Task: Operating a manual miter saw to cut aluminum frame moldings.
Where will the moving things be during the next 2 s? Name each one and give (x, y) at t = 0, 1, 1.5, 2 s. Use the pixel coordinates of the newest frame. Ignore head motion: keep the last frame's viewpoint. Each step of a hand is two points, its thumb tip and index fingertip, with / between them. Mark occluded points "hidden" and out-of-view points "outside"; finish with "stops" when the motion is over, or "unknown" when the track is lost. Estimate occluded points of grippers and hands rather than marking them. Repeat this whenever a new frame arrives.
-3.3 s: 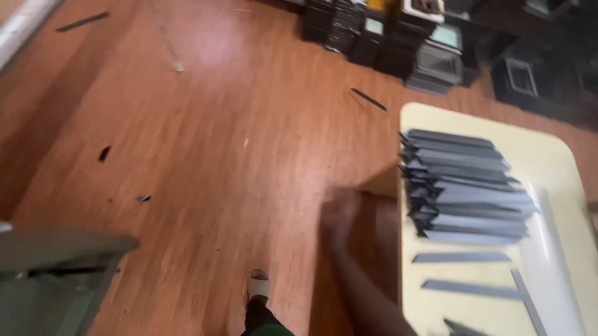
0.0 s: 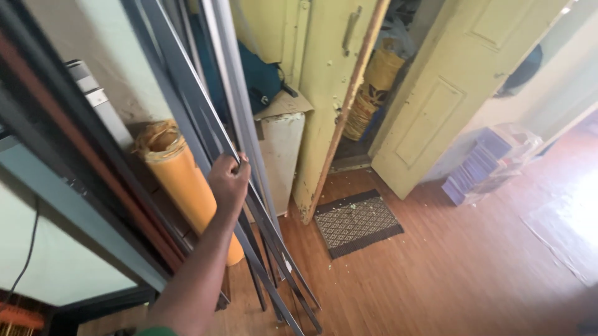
long gray frame molding: (227, 149) (401, 249) (500, 306) (416, 262)

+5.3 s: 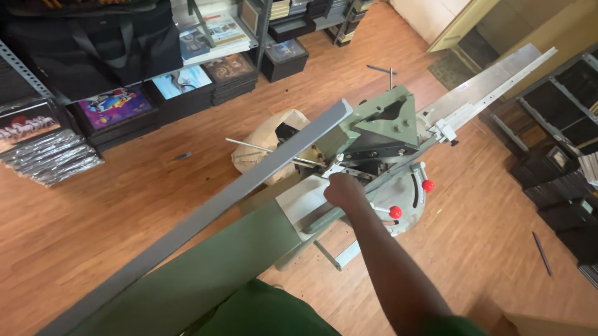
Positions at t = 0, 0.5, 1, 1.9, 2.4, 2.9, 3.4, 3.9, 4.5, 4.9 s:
long gray frame molding: hidden (213, 264) (236, 261) (252, 273) (274, 264) (283, 266) (292, 261) (297, 259) (294, 256) (295, 252)
right hand: (333, 188)/(334, 182) (256, 241)/(254, 226) (291, 228)/(296, 224) (382, 309)/(383, 303) unknown

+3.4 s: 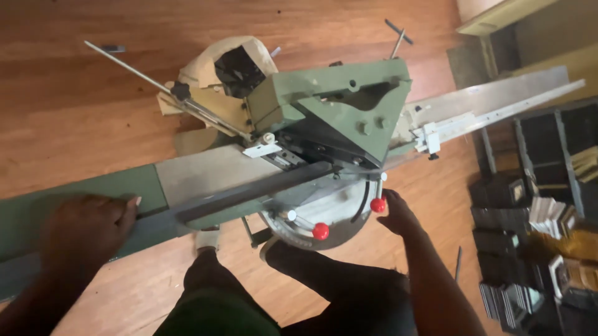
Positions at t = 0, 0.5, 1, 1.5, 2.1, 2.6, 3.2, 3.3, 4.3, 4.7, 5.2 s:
long gray frame molding: (159, 222) (173, 219) (171, 214) (174, 211) (182, 210) (184, 210) (179, 209) (178, 210) (178, 207) (175, 206) (174, 204)
left hand: (135, 207)/(112, 224) (143, 202)/(126, 217) (140, 195)/(124, 207) (149, 195)/(126, 211) (146, 200)/(125, 215) (143, 201)/(120, 218) (140, 198)/(120, 212) (141, 198)/(119, 213) (136, 193)/(116, 209) (136, 195)/(118, 209) (137, 190)/(116, 207)
right hand: (378, 216)/(379, 195) (371, 194)/(370, 186) (366, 202)/(366, 201) (366, 196)/(366, 194) (346, 220)/(349, 209) (350, 214)/(349, 209) (352, 211)/(350, 210) (351, 211)/(350, 210) (350, 215)/(351, 216) (350, 214)/(353, 213) (346, 213)/(348, 212)

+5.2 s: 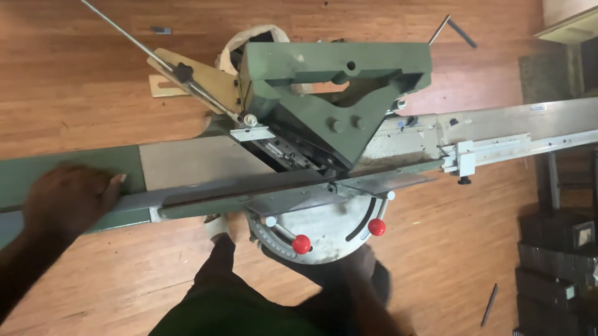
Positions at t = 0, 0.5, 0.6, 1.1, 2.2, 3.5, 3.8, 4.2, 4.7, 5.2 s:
long gray frame molding: (159, 199) (161, 199) (158, 200) (162, 200) (165, 199) (233, 189) (248, 187) (278, 182) (264, 185) (258, 186)
left hand: (118, 181)/(98, 195) (117, 182)/(99, 194) (118, 181)/(99, 193) (118, 183)/(95, 200) (122, 182)/(105, 193) (211, 193)/(233, 182) (232, 185)/(234, 181) (263, 179)/(267, 181) (242, 187)/(237, 180) (240, 179)/(236, 180)
right hand: (360, 231)/(363, 230) (372, 222)/(375, 221) (372, 222)/(374, 221) (363, 224)/(368, 215) (379, 212)/(380, 211) (375, 218)/(379, 215) (374, 217)/(379, 213) (375, 216)/(379, 212) stops

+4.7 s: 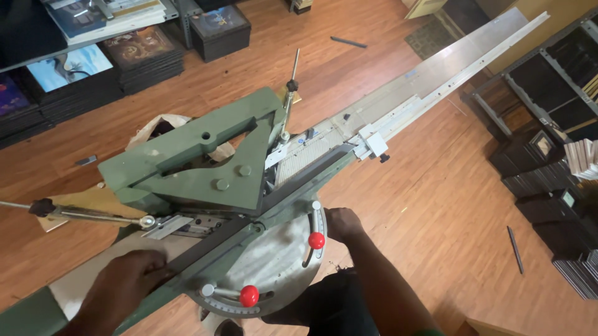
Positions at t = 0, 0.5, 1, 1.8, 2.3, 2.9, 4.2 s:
long gray frame molding: (192, 257) (189, 260) (169, 271) (170, 269) stops
right hand: (323, 222)/(326, 217) (323, 221)/(324, 215) (320, 257)/(328, 255) (322, 242)/(327, 241) (312, 265)/(318, 262) (324, 231)/(328, 228) (325, 210)/(326, 211)

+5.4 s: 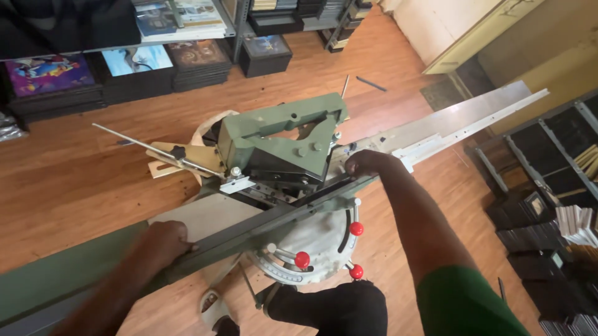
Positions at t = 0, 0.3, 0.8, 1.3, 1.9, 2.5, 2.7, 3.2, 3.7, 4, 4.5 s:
long gray frame molding: (192, 250) (182, 254) (206, 244) (245, 228) (257, 225) (244, 230) (248, 228) (242, 236) (235, 243) (236, 240) (238, 236)
short mitered gray molding piece: (335, 187) (386, 169) (330, 257) (329, 253) (325, 255) (329, 252) stops
left hand: (196, 248)/(180, 245) (195, 247)/(186, 244) (240, 233)/(236, 227) (247, 217)/(248, 211) (253, 220)/(260, 217) (243, 233)/(232, 230) (240, 229)/(236, 228) (241, 240)/(231, 235) (233, 242)/(225, 240) (235, 242)/(226, 238) (236, 239)/(227, 233)
right hand: (353, 178)/(352, 175) (396, 172)/(394, 171) (337, 257)/(336, 261) (334, 252)/(333, 264) (330, 253)/(332, 264) (357, 256)/(364, 258) (344, 280)/(352, 261) (344, 259)/(348, 260) (345, 254)/(350, 251) (345, 256)/(352, 256) (349, 246)/(352, 245)

